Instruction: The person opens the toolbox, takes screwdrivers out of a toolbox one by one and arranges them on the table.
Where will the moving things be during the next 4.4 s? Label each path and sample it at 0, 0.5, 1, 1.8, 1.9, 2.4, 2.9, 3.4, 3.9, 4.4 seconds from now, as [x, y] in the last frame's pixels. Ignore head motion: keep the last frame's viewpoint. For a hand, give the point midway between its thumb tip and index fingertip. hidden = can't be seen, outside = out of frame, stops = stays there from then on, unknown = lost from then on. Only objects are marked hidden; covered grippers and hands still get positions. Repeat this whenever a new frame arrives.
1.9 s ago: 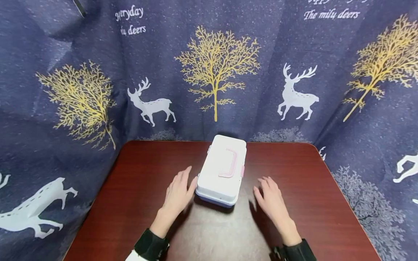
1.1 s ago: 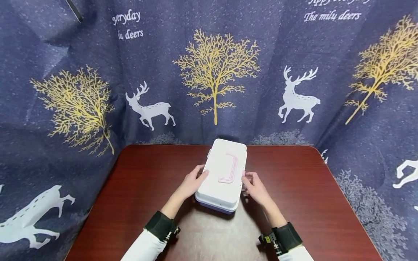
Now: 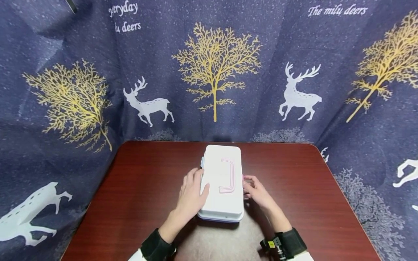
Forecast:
left hand: [208, 179] [227, 191] [226, 192] [225, 193] [225, 193] [231, 197] [239, 207] [238, 206] [231, 203] [221, 198]
right hand: [242, 181] [242, 181] [242, 181] [241, 180] [240, 179] [248, 185] [241, 192] [241, 189] stops

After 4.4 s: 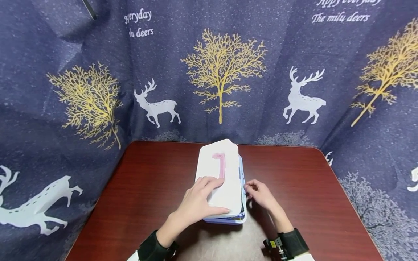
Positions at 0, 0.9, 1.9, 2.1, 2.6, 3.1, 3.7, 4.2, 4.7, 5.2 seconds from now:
white and blue plastic toolbox: [221, 183] [220, 183] [217, 184] [215, 184] [211, 183] [206, 183] [203, 184] [204, 185] [216, 187] [222, 188]
left hand: [226, 196] [208, 190] [192, 177] [189, 176] [178, 175] [168, 175] [159, 183] [162, 188] [172, 196] [178, 198]
right hand: [245, 188] [246, 188] [246, 186] [245, 186] [245, 186] [243, 186] [243, 187] [246, 188] [256, 189] [262, 189]

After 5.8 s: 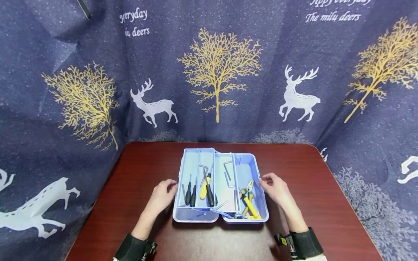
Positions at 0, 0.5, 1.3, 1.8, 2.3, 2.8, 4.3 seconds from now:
small black screwdriver: [189, 191] [189, 191] [189, 191] [183, 195] [186, 193] [183, 177] [274, 182]
right hand: [261, 182] [208, 177] [187, 192] [186, 192] [185, 192] [181, 183] [275, 185]

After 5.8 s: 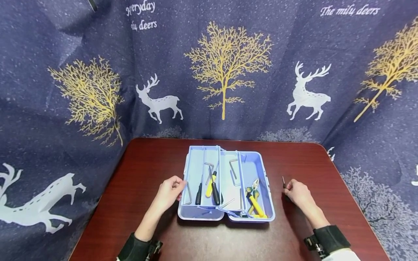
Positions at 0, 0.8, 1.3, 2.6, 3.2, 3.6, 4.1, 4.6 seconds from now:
right hand: [287, 191] [278, 180] [238, 173] [195, 193] [192, 199] [192, 200] [191, 196] [197, 191]

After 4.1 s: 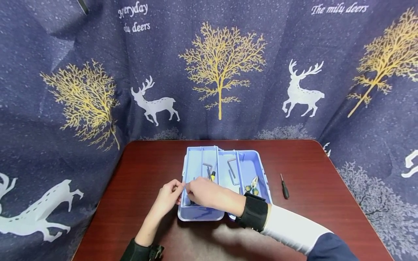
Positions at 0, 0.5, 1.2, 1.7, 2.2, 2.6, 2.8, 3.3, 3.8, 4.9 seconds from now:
small black screwdriver: [194, 191] [197, 186] [237, 178] [266, 177] [292, 181] [290, 185] stops
right hand: [190, 197] [196, 192] [232, 181] [267, 179] [294, 184] unknown

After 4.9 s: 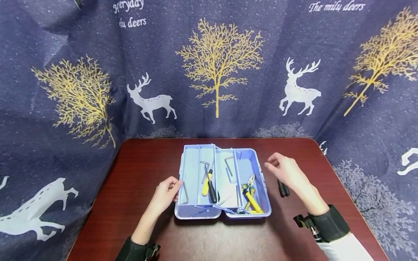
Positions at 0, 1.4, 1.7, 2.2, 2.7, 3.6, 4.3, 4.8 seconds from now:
large black screwdriver: [211, 187] [211, 187] [212, 189] [210, 183] [213, 181] [232, 180] [264, 184] [284, 184]
right hand: [267, 163] [205, 183] [206, 185] [206, 185] [208, 183] [227, 181] [261, 179] [283, 181]

